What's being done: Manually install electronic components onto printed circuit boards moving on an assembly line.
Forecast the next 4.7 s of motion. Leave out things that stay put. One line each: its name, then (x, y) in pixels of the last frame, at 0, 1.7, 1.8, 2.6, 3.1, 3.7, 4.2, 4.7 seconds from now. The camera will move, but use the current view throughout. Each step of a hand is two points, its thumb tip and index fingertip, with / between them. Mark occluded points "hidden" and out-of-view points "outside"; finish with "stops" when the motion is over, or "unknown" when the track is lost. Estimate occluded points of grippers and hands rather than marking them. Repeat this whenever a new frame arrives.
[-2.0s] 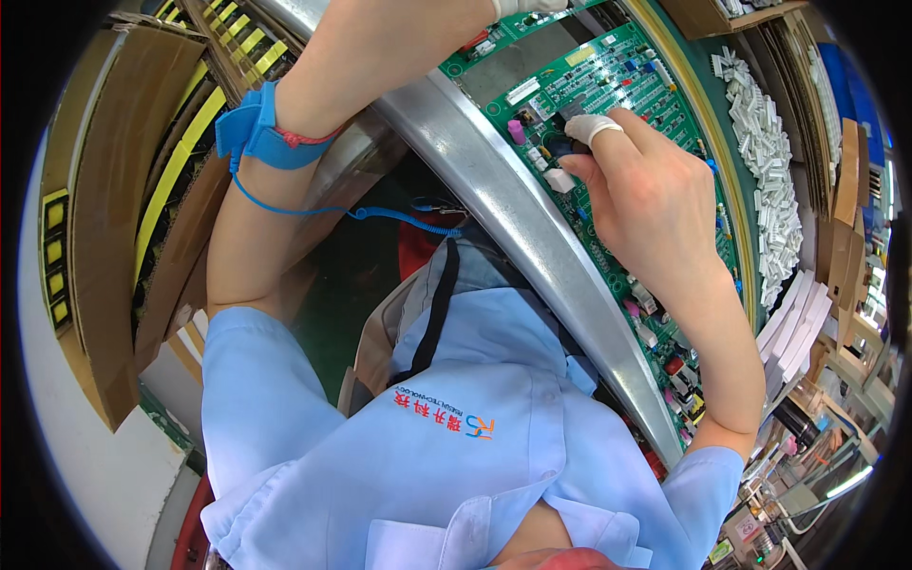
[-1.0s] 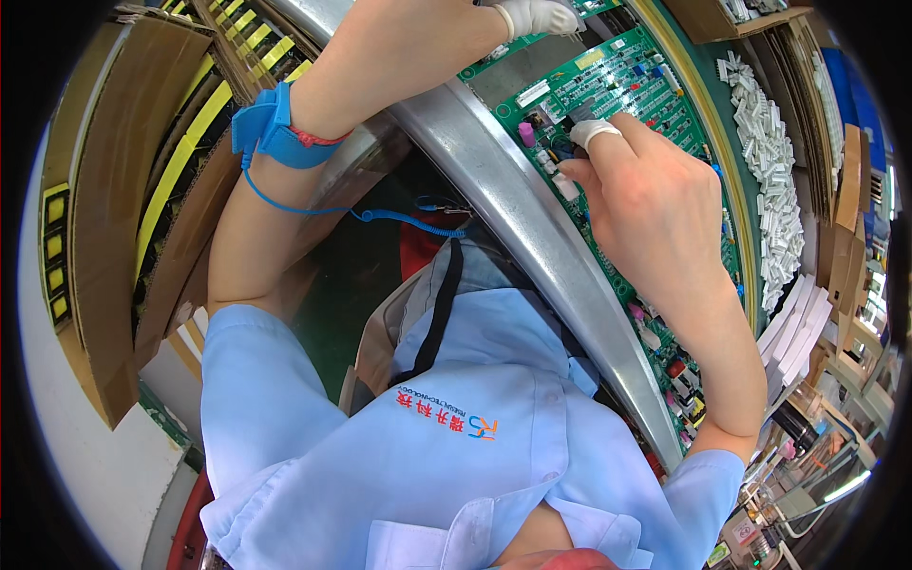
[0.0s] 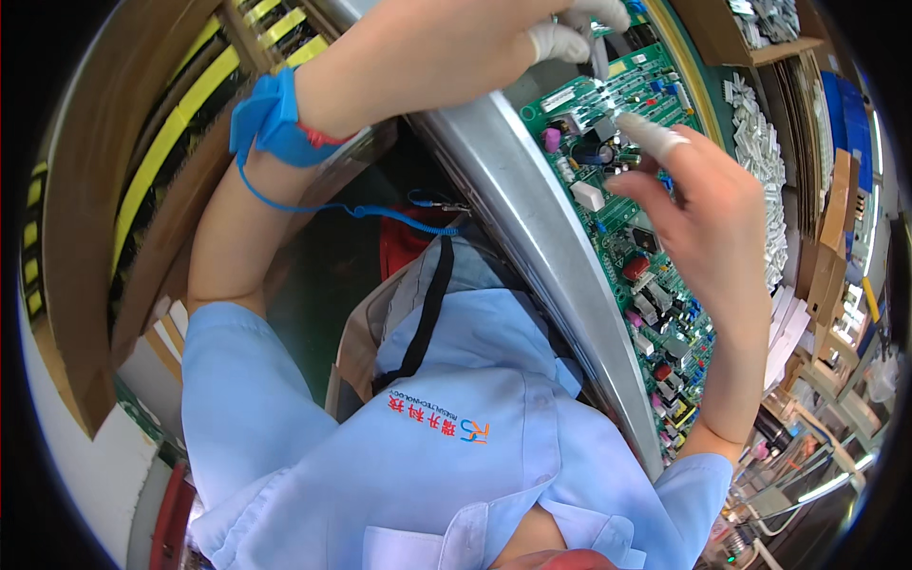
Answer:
aluminium heat sink with transistor: hidden hidden hidden hidden hidden hidden (707, 422) (679, 340)
left hand: (584, 41)/(615, 21) outside outside outside (508, 11)/outside unknown
right hand: (626, 179)/(632, 145) (738, 362)/(751, 341) (737, 374)/(750, 356) (568, 454)/(571, 459) (582, 422)/(594, 417) (605, 466)/(606, 468) (702, 429)/(726, 409) (678, 353)/(702, 336)

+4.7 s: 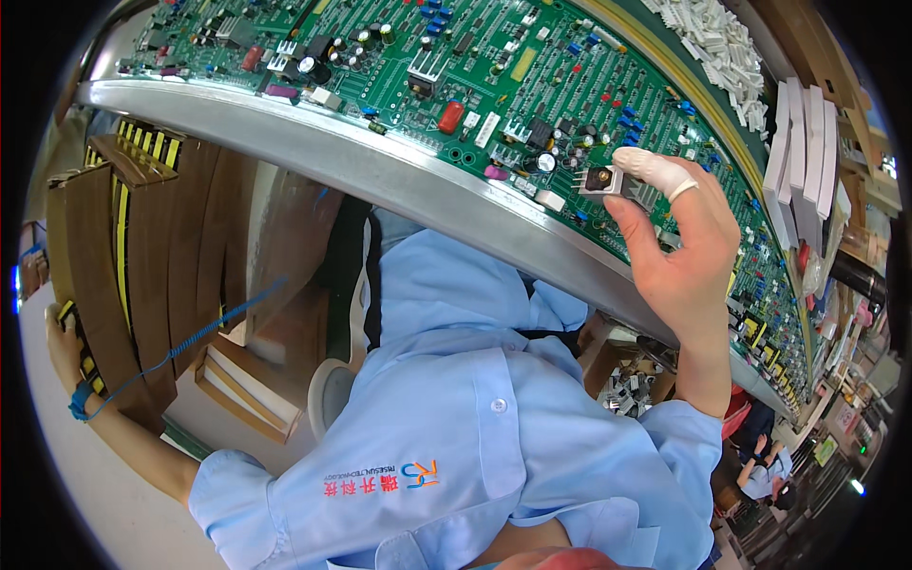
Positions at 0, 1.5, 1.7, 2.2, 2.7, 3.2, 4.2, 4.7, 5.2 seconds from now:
aluminium heat sink with transistor: (601, 180) (574, 179) (577, 178) (572, 182) hidden hidden hidden hidden (583, 189)
yellow and black transformer: hidden hidden (179, 107) (326, 80) (621, 178) (617, 191) (621, 198) stops
right hand: (620, 201)/(628, 158) (593, 200)/(587, 171) (589, 203)/(586, 175) (592, 207)/(588, 177) (751, 172)/(764, 147) (770, 188)/(782, 171) (765, 184)/(767, 163) (799, 287)/(811, 275) (658, 400)/(667, 399)

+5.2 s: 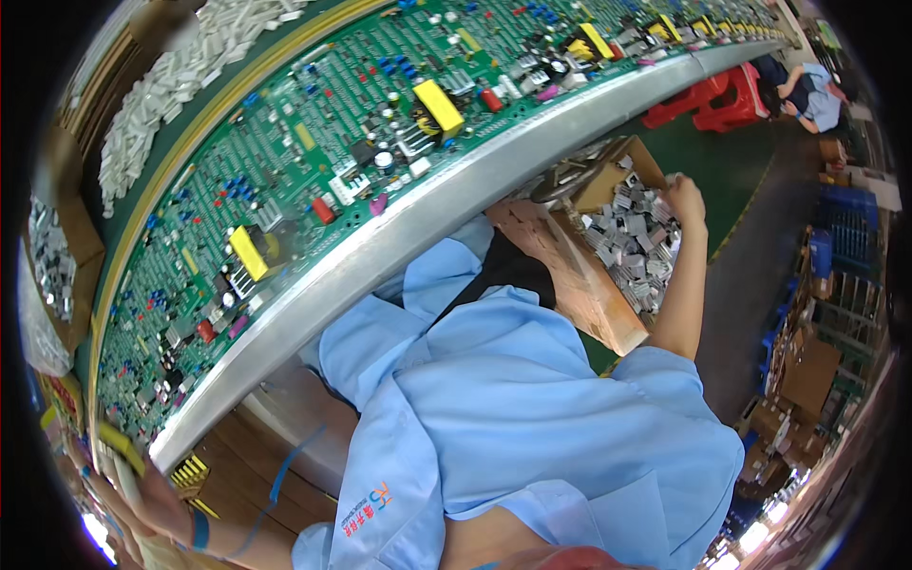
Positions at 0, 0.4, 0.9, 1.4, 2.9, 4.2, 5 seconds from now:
yellow and black transformer: (120, 446) (134, 388) (143, 386) (170, 380) (180, 374) (182, 366) (172, 374)
aluminium heat sink with transistor: hidden hidden hidden hidden (463, 28) (314, 123) (208, 221)
green circuit board: (160, 321) (160, 321) (160, 321) (160, 321) (159, 321) (174, 296) (162, 320)
left hand: (115, 462)/(97, 437) (128, 408)/(121, 344) (173, 389)/(124, 337) (179, 370)/(143, 317) (197, 390)/(158, 340) (207, 373)/(171, 334) (203, 372)/(166, 334)
right hand: (663, 192)/(671, 179) (628, 174)/(647, 174) (678, 146)/(681, 140) (676, 24)/(684, 11) (432, 51)/outside (263, 186)/(255, 125) (178, 285)/(140, 259)

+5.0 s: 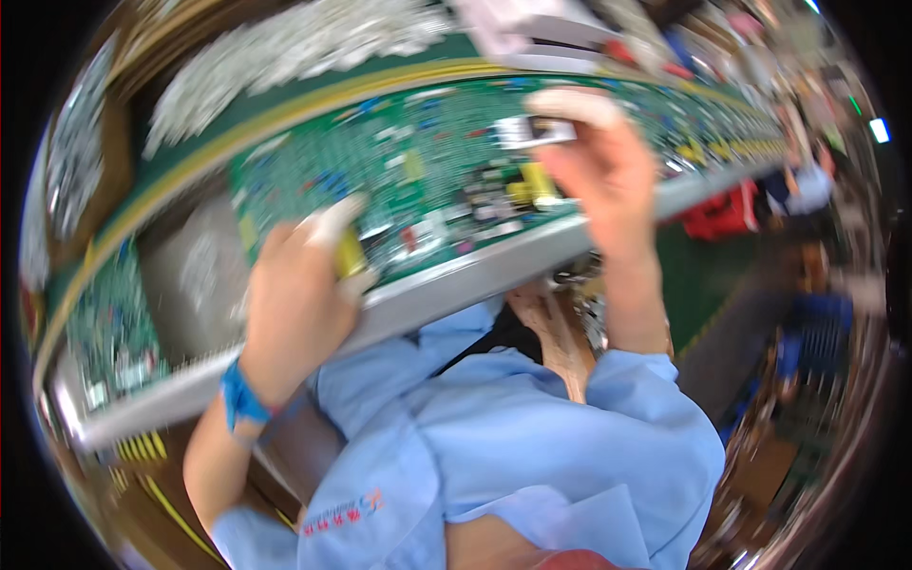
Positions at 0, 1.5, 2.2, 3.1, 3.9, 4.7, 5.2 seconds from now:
yellow and black transformer: (352, 254) hidden hidden (375, 231) stops
aluminium heat sink with transistor: (539, 131) (366, 245) (354, 246) (335, 262) hidden hidden hidden
green circuit board: (114, 328) (114, 328) (114, 328) (114, 328) (114, 328) (114, 328) (192, 324)
left hand: (359, 280)/(358, 208) (218, 314)/(194, 286) (215, 311)/(193, 285) (193, 319)/(179, 294) (188, 314)/(179, 304) (83, 380)/(87, 381) (101, 381)/(91, 380)
right hand: (534, 152)/(536, 104) (357, 263)/(307, 250) (340, 265)/(310, 250) (299, 344)/(279, 313) (364, 260)/(331, 258) (343, 216)/(312, 201) (269, 110)/(248, 105)

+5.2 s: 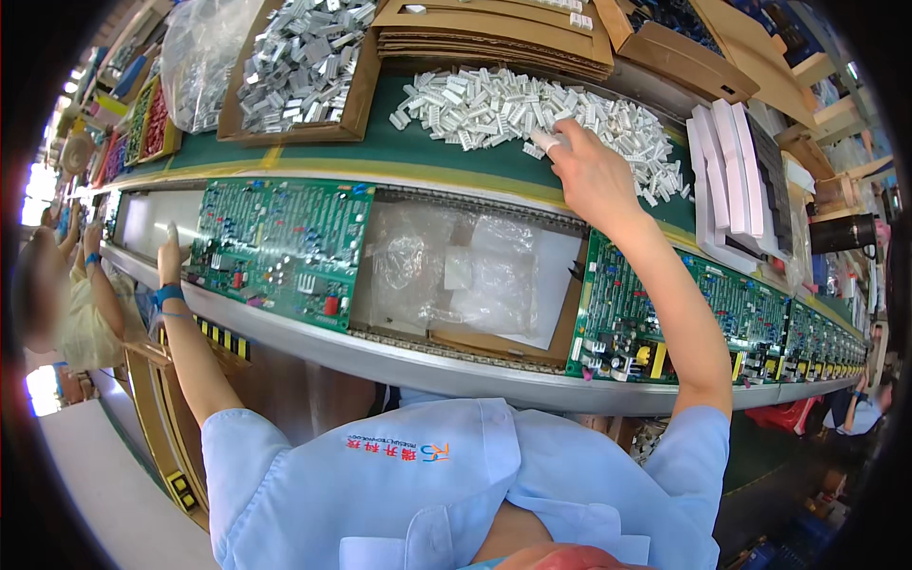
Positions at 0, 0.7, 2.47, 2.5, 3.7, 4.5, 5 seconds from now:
green circuit board: (314, 254) (517, 280) (520, 272) stops
green circuit board: (232, 239) (373, 268) (379, 260) stops
white plastic connector: hidden hidden (527, 161) (525, 165) (492, 207) (504, 211) (504, 211)
left hand: (185, 237)/(173, 228) (296, 234)/(297, 214) (395, 173)/(399, 149) (389, 189)/(394, 160) (301, 284)/(291, 285) (307, 168)/(304, 166) (390, 121)/(389, 124)
right hand: (567, 167)/(551, 146) (567, 153)/(560, 147) (534, 161)/(529, 152) (532, 164)/(526, 155) (516, 202)/(517, 195) (570, 140)/(554, 133) (575, 154)/(568, 149)

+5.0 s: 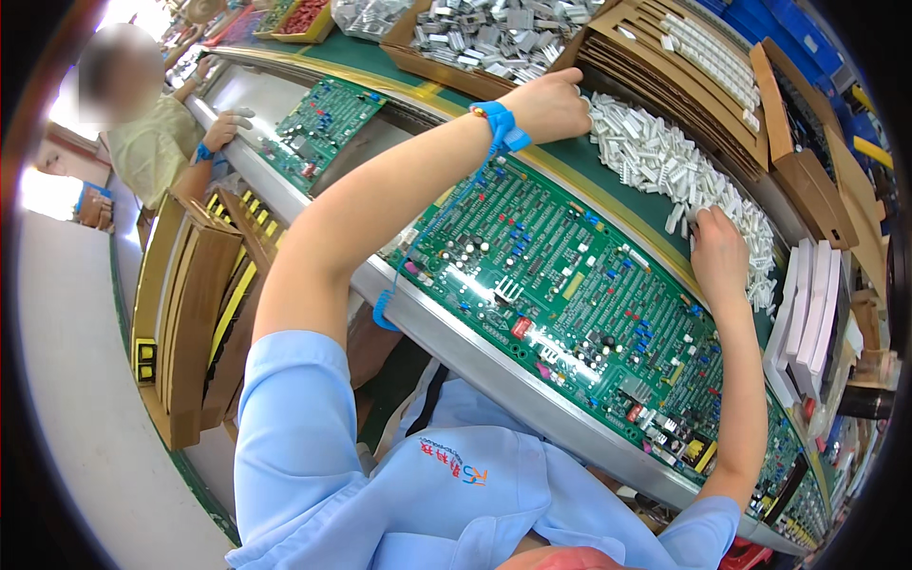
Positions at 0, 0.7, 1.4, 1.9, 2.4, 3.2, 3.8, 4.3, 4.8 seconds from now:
white plastic connector: hidden (494, 159) (515, 168) hidden hidden (512, 165) stops
left hand: (564, 121)/(561, 123) (481, 154)/(487, 151) (505, 161)/(509, 157) (535, 280)/(560, 272) (486, 347)/(511, 327) (523, 324)/(513, 321) (537, 318)/(519, 315) (531, 311)/(512, 303) (478, 85)/(471, 77)
right hand: (706, 236)/(703, 228) (716, 243)/(718, 236) (723, 244)/(725, 230) (563, 391)/(585, 367) (556, 439)/(577, 415) (584, 411)/(616, 375) (597, 406)/(621, 381) (588, 409)/(619, 379) (588, 407)/(613, 383)

